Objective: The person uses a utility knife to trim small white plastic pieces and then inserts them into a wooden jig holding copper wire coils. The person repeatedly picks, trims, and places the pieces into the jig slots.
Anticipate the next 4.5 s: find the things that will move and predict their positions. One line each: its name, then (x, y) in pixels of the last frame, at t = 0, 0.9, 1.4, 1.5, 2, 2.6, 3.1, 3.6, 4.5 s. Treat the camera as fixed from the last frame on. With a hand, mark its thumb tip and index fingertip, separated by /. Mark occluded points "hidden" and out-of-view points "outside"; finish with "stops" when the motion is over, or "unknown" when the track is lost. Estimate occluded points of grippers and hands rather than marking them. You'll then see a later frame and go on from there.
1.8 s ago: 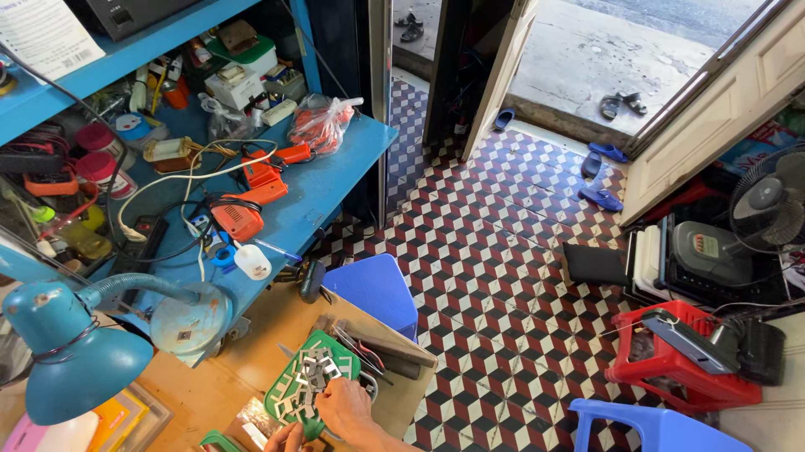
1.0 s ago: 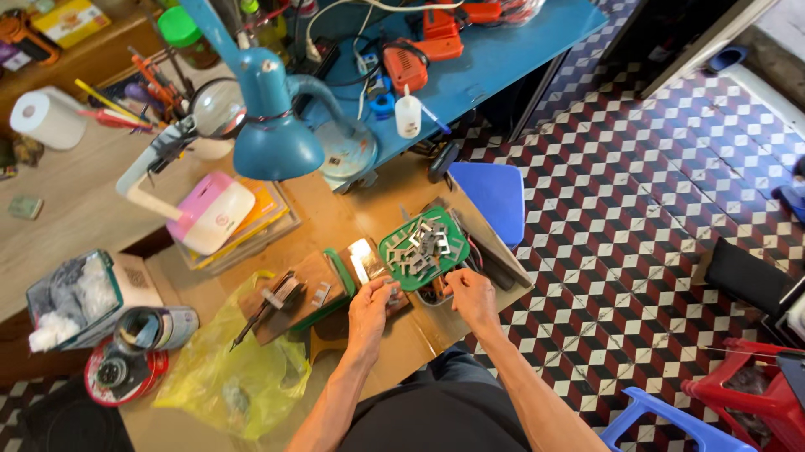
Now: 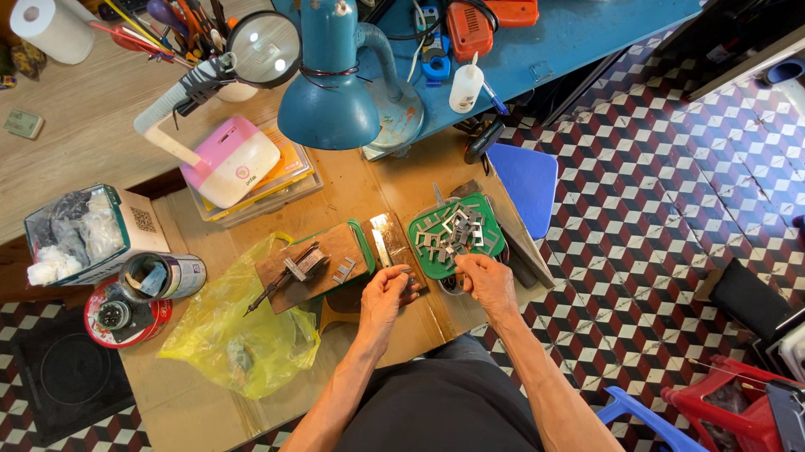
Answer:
utility knife with green-black handle: (384, 252) (384, 252) (384, 252) (384, 252) (384, 252) (369, 312) (303, 296) (314, 211) (312, 192)
small silvery-white piece: (417, 276) (445, 247) (416, 247) (398, 243) (289, 317) (309, 327) (322, 236) (347, 191) (344, 180)
left hand: (402, 274)/(409, 269) (434, 243)/(438, 232) (422, 257)/(416, 236) (407, 253)/(403, 234) (279, 321)/(290, 303) (313, 336)/(316, 314) (331, 252)/(327, 229) (355, 203)/(347, 184) (338, 187)/(345, 170)
right hand: (460, 259)/(456, 267) (460, 253)/(450, 250) (438, 259)/(429, 247) (446, 256)/(438, 249) (404, 316)/(408, 305) (392, 316)/(408, 304) (381, 271)/(373, 249) (369, 196)/(360, 180) (365, 193)/(358, 178)

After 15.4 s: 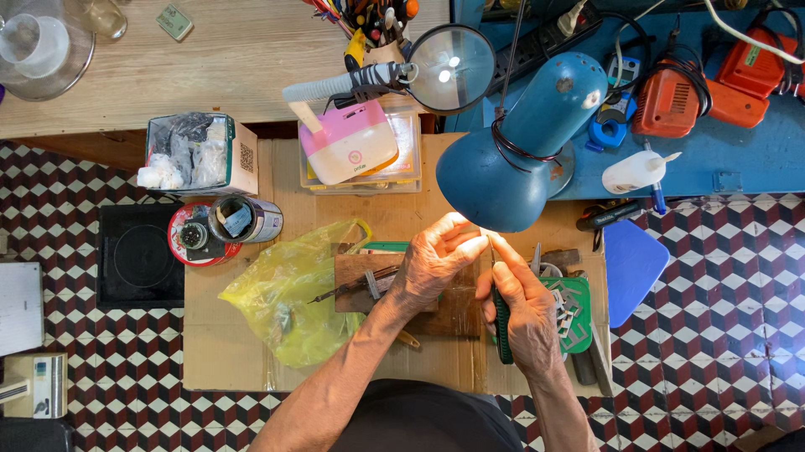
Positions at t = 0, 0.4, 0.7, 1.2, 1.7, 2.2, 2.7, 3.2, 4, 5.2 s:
left hand: (481, 244)/(486, 219) (481, 246)/(487, 223) (483, 247)/(488, 226) (484, 247)/(490, 232) (486, 249)/(492, 233) (484, 245)/(491, 232) (486, 248)/(494, 233) stops

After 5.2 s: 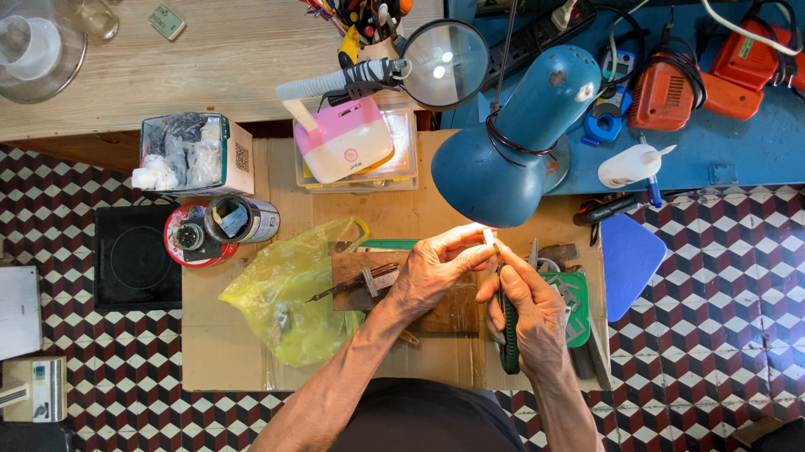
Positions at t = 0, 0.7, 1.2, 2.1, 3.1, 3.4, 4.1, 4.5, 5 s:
small silvery-white piece: (488, 236) (484, 236) (483, 239) (479, 238) (479, 236) stops
left hand: (484, 251)/(493, 232) (483, 252)/(489, 238) (477, 252)/(488, 231) (471, 244)/(486, 231) (472, 244)/(481, 228) (473, 245)/(481, 226) (474, 250)/(457, 201) (463, 230)/(470, 205) (464, 220)/(472, 205)
right hand: (511, 275)/(496, 245) (497, 272)/(493, 239) (504, 276)/(492, 246) (497, 274)/(489, 240) (500, 271)/(485, 241) (501, 271)/(486, 241) (506, 266)/(489, 236) (497, 265)/(486, 233) (499, 262)/(483, 232)

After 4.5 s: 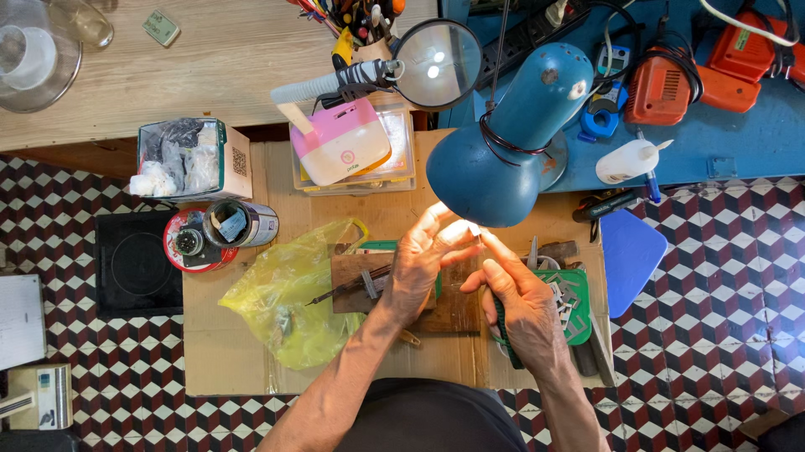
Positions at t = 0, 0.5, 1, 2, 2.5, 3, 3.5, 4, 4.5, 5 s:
utility knife with green-black handle: (501, 314) (498, 308) (495, 306) (491, 306) (483, 291) (475, 264) (472, 261) (474, 262) (473, 261) (493, 311)
right hand: (494, 264)/(483, 231) (497, 261)/(481, 231) (494, 263)/(481, 233) (482, 267)/(476, 235) (476, 269)/(474, 235) (470, 268)/(474, 240) (468, 269)/(472, 243) (471, 269)/(470, 238) (472, 270)/(470, 239) (484, 267)/(474, 237)

